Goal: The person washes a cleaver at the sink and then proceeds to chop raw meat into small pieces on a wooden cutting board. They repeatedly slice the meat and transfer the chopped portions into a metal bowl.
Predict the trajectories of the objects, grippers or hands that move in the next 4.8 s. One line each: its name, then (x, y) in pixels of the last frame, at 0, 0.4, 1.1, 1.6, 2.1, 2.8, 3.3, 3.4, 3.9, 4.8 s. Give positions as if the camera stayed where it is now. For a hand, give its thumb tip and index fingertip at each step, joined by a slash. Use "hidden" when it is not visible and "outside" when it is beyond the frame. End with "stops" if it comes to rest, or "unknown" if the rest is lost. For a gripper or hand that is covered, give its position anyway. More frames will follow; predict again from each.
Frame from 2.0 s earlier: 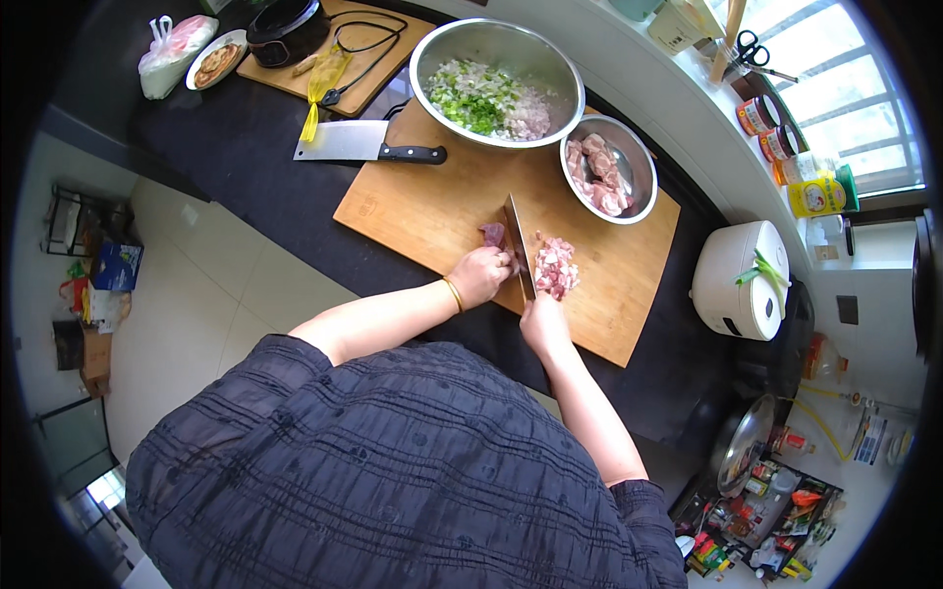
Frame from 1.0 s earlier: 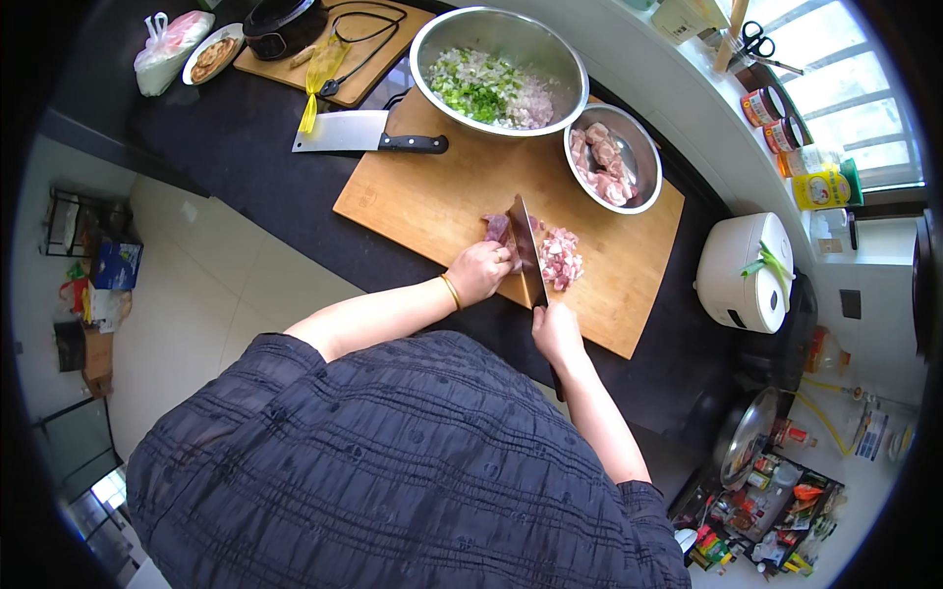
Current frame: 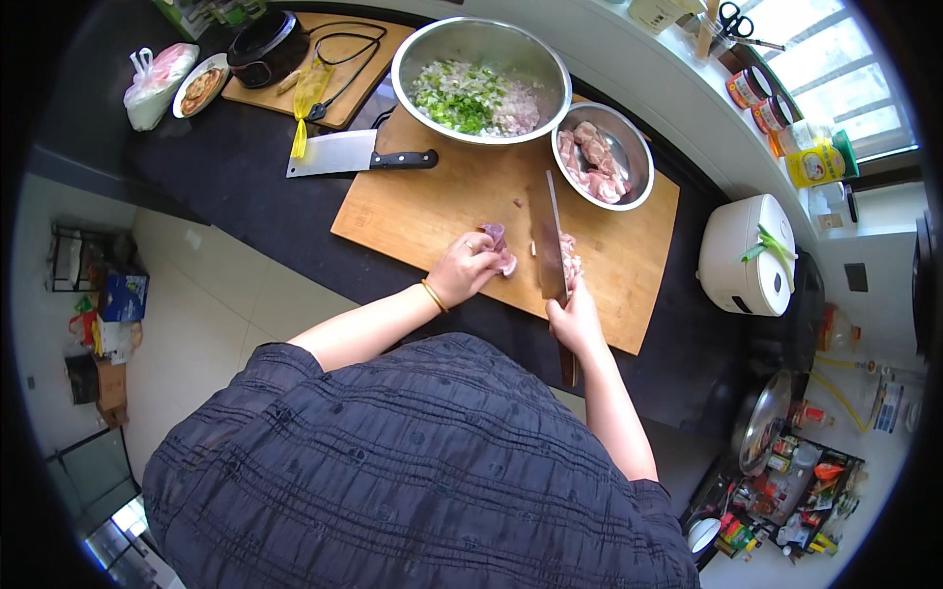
cleaver with brown wooden handle: (548, 239) (521, 255) (522, 260) (514, 247) (520, 260) (507, 213) (530, 248) (527, 256) (518, 250) (532, 251)
right hand: (552, 294)/(560, 283) (529, 325)/(533, 302) (545, 319)/(551, 320) (541, 303)/(546, 300) (543, 308)/(548, 303) (528, 271)/(531, 263) (556, 306)/(559, 302) (554, 312)/(557, 308) (549, 302)/(552, 296) (558, 308)/(562, 302)

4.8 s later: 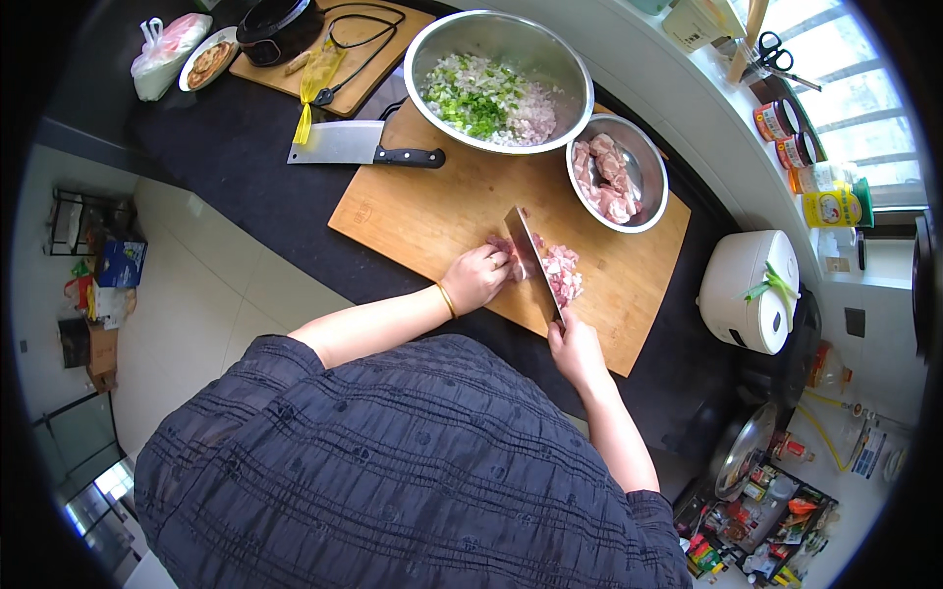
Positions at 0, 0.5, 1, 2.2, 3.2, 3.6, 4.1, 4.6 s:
cleaver with brown wooden handle: (533, 264) (524, 259) (529, 273) (535, 265) (525, 275) (521, 267) (505, 236) (501, 231)
right hand: (553, 324)/(557, 319) (549, 313)/(550, 305) (547, 324)/(547, 310) (547, 327)/(550, 323) (546, 333)/(551, 337) (544, 326)/(547, 326) (527, 295)/(532, 290) (521, 293)/(527, 291)

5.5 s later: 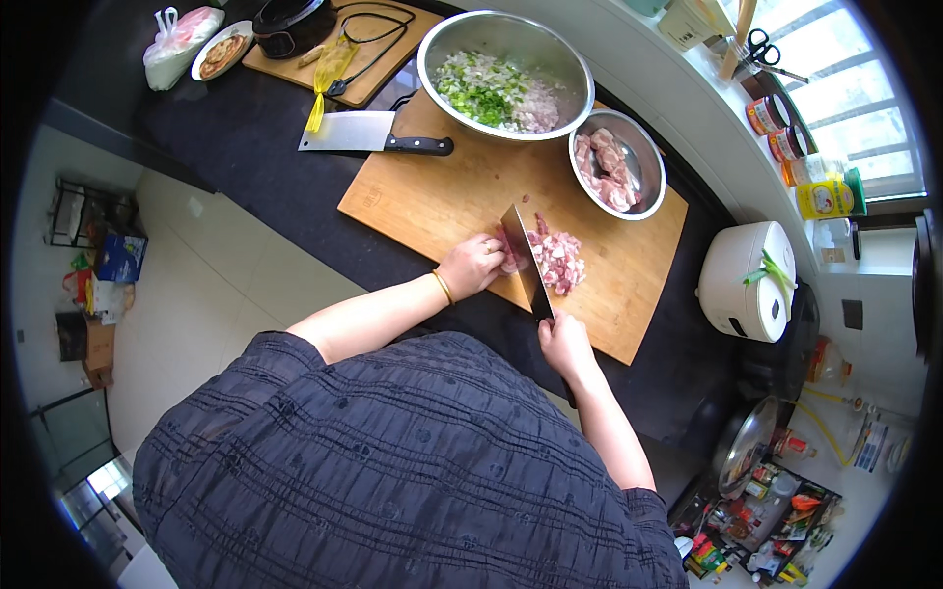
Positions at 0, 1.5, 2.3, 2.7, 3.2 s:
cleaver with brown wooden handle: (526, 261) (532, 219) (520, 256) (515, 241) (514, 240)
right hand: (544, 320)/(546, 320) (536, 274)/(536, 274) (542, 310)/(545, 311) (534, 297)/(537, 293) (532, 295)/(534, 288)

